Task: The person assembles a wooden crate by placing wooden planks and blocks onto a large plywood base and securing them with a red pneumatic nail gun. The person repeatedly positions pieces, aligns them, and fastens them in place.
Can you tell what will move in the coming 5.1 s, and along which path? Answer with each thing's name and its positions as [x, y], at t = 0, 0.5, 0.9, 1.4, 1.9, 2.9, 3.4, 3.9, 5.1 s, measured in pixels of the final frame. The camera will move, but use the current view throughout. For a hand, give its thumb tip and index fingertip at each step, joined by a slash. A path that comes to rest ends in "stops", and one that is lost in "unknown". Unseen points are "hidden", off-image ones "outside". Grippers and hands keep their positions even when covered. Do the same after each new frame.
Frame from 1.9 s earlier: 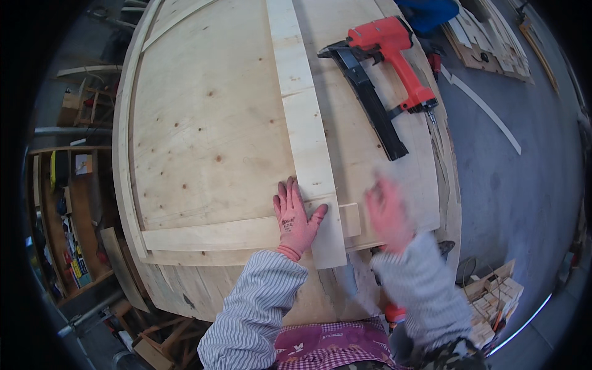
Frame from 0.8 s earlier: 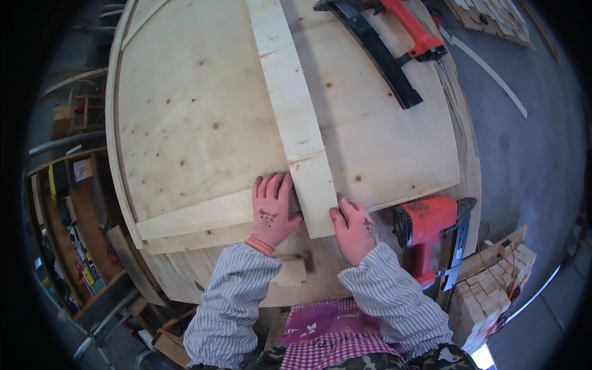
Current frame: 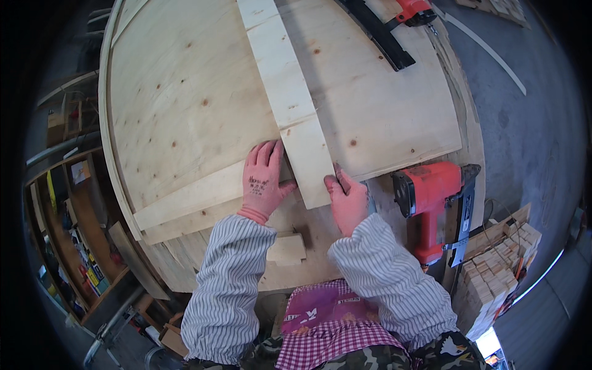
long pale wooden plank: [283, 79] [287, 93] [287, 93] [287, 93] [285, 84] [283, 68] stops
stepped wooden block: [287, 249] [287, 249] [303, 248] [350, 235] [338, 216] [325, 208] [325, 208] [328, 206] [323, 209]
left hand: [292, 183]/[280, 141] [289, 258]/[269, 227] [297, 262]/[304, 232] [291, 207]/[271, 161] [288, 182]/[278, 129] [280, 185]/[265, 134] [286, 187]/[267, 134] [296, 186]/[273, 131] [297, 149]/[273, 124]
right hand: [329, 183]/[332, 169] [352, 243]/[353, 227] [313, 261]/[314, 228] [347, 242]/[351, 233] [332, 223]/[334, 216] [316, 214]/[319, 210] [317, 213]/[319, 209] [324, 213]/[325, 208] [315, 217]/[318, 209]

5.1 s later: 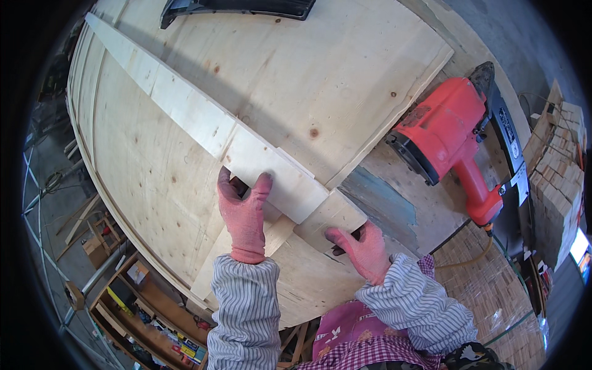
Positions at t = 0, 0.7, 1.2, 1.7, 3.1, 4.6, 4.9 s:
left hand: [266, 175]/[234, 162] [266, 177]/[237, 162] [271, 186]/[223, 165] [273, 182]/[231, 166] [289, 189]/[231, 166] [283, 190]/[233, 165] [282, 190]/[231, 166]

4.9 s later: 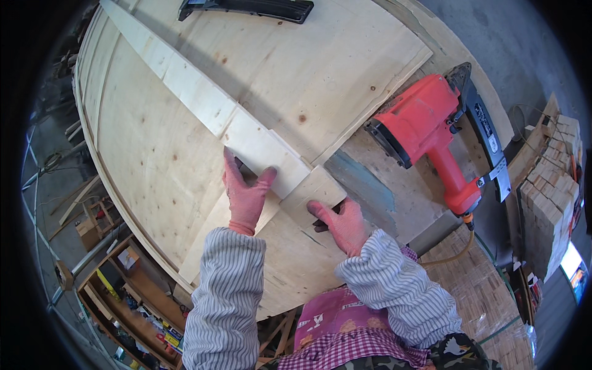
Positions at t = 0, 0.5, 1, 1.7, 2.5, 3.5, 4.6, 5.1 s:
long pale wooden plank: [200, 94] outside stops
stepped wooden block: [314, 197] [324, 199] [329, 198] [329, 198] [335, 189] [262, 354] [151, 298] [117, 255]
red pneumatic nail gun with hose: [430, 132] [430, 132] [440, 121] [327, 174] [457, 258] [258, 349] [251, 307] [144, 249]
right hand: [310, 203]/[315, 198] [335, 209]/[342, 215] [437, 149]/[465, 115] [363, 210]/[373, 216] [447, 268]/[453, 247] [276, 342]/[273, 335] [265, 313]/[268, 311] [163, 250]/[168, 250]

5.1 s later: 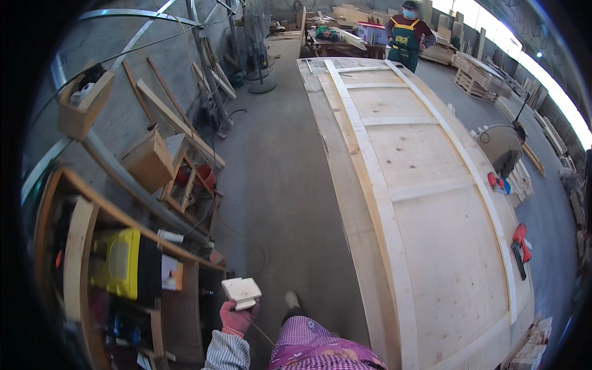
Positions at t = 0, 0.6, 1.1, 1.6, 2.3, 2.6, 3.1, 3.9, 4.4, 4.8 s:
stepped wooden block: [241, 292] [235, 110] [236, 96] [273, 64] [311, 58] [327, 59] [330, 58] stops
red pneumatic nail gun with hose: [409, 340] [348, 194] [316, 87] [371, 101] [364, 92] stops
left hand: [231, 303]/[240, 286] [220, 120]/[234, 116] [227, 99]/[234, 101] [268, 64]/[270, 69] [307, 57]/[307, 62] [324, 61]/[324, 65] [328, 60]/[327, 64] stops
right hand: [397, 351]/[397, 352] [340, 208]/[343, 212] [317, 94]/[322, 96] [366, 105]/[377, 103] [360, 90]/[367, 92] [342, 78]/[350, 82] [342, 73]/[347, 78] [343, 71]/[352, 75] [343, 68]/[350, 72] [348, 71]/[349, 74]

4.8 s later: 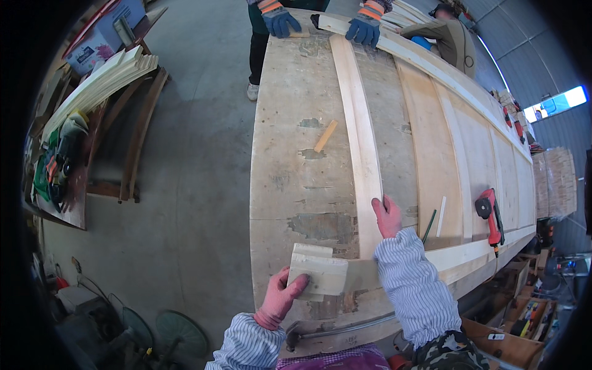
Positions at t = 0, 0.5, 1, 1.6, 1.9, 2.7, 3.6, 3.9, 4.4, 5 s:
stepped wooden block: [317, 272] [309, 266] [275, 258] [287, 262] [292, 264] [290, 267] [270, 265] [303, 296] [279, 288] [278, 263]
shorter pale wooden plank: [360, 139] [343, 151] [342, 175] [342, 176] [345, 174] [345, 143] [339, 179] stops
long pale wooden plank: [453, 256] [453, 256] [453, 256] [453, 256] [453, 256] [453, 256] [453, 256] [453, 256] [453, 256] [416, 260]
left hand: [305, 277]/[309, 272] [297, 267]/[302, 266] [259, 261]/[272, 252] [269, 264]/[281, 256] [273, 264]/[284, 256] [273, 270]/[283, 262] [268, 276]/[265, 265] [283, 309]/[293, 290] [270, 284]/[265, 274] [278, 256]/[266, 244]
right hand: [373, 199]/[374, 199] [341, 205]/[348, 209] [334, 210]/[360, 196] [323, 213]/[353, 196] [327, 214]/[358, 196] [322, 213]/[353, 197] [367, 252]/[375, 232] [332, 309]/[324, 276] [303, 299]/[310, 282] [344, 258]/[358, 249]

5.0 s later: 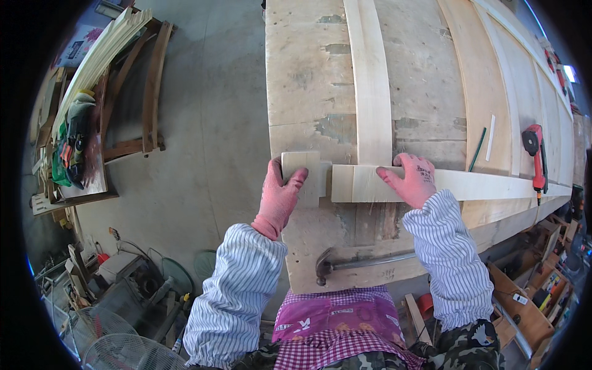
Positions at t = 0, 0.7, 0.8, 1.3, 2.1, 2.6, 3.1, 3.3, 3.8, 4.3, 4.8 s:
stepped wooden block: [305, 178] [312, 180] [313, 180] [313, 178] [315, 178] [314, 169] [314, 173] [314, 171] [310, 176] stops
long pale wooden plank: [462, 185] [462, 178] [461, 177] [461, 176] [454, 187] [454, 202] stops
left hand: [305, 169]/[291, 156] [326, 179]/[303, 163] [325, 179]/[303, 163] [324, 182]/[288, 153] [324, 178]/[291, 152] [324, 165]/[285, 142] [320, 170]/[283, 147] [322, 168]/[283, 142] [320, 173]/[283, 150] stops
right hand: [383, 172]/[399, 163] [383, 176]/[394, 171] [383, 177]/[393, 170] [380, 182]/[387, 167] [375, 198]/[384, 153] [378, 193]/[380, 151] [378, 190]/[379, 148] unknown

